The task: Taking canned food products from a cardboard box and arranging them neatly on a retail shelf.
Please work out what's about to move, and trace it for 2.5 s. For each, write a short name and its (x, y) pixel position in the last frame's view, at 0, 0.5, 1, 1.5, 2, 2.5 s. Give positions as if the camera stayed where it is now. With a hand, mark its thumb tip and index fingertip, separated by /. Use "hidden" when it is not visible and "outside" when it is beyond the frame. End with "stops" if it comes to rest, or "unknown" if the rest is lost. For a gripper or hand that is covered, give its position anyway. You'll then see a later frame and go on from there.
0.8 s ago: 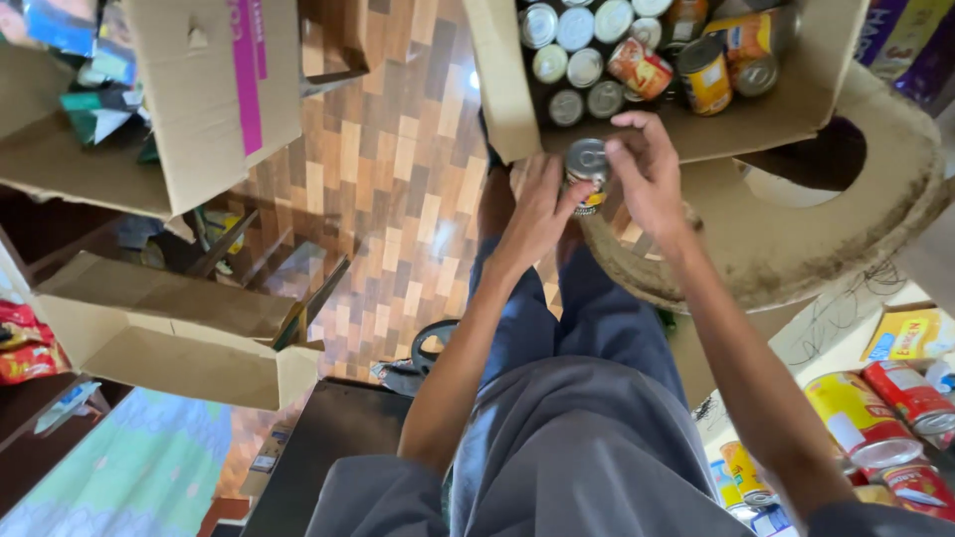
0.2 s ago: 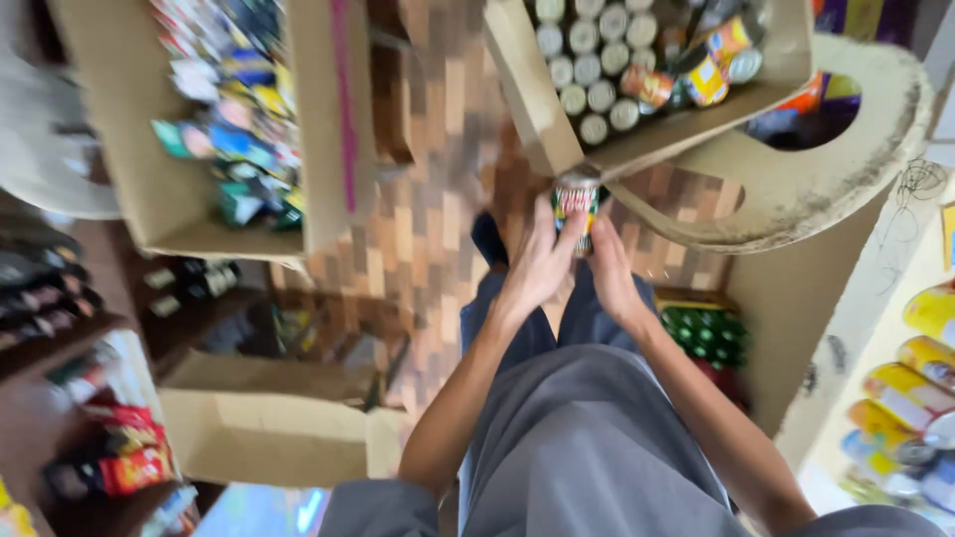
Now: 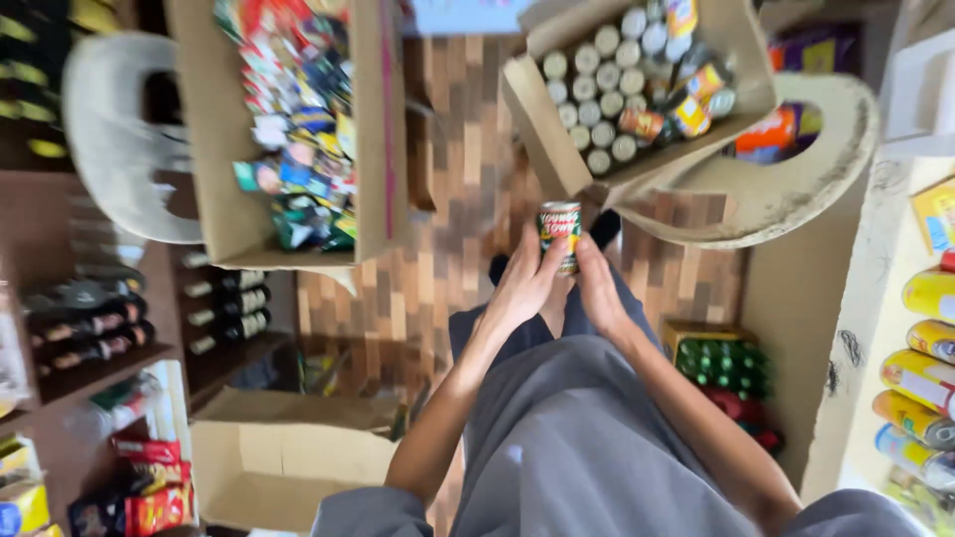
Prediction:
Young's Town sardine can: (560, 236) (515, 257) (634, 192) outside hidden hidden
left hand: (560, 242)/(545, 223) (514, 282)/(497, 237) (652, 281)/(632, 131) outside unknown
right hand: (582, 243)/(560, 230) (535, 271)/(531, 233) (646, 238)/(648, 127) outside unknown

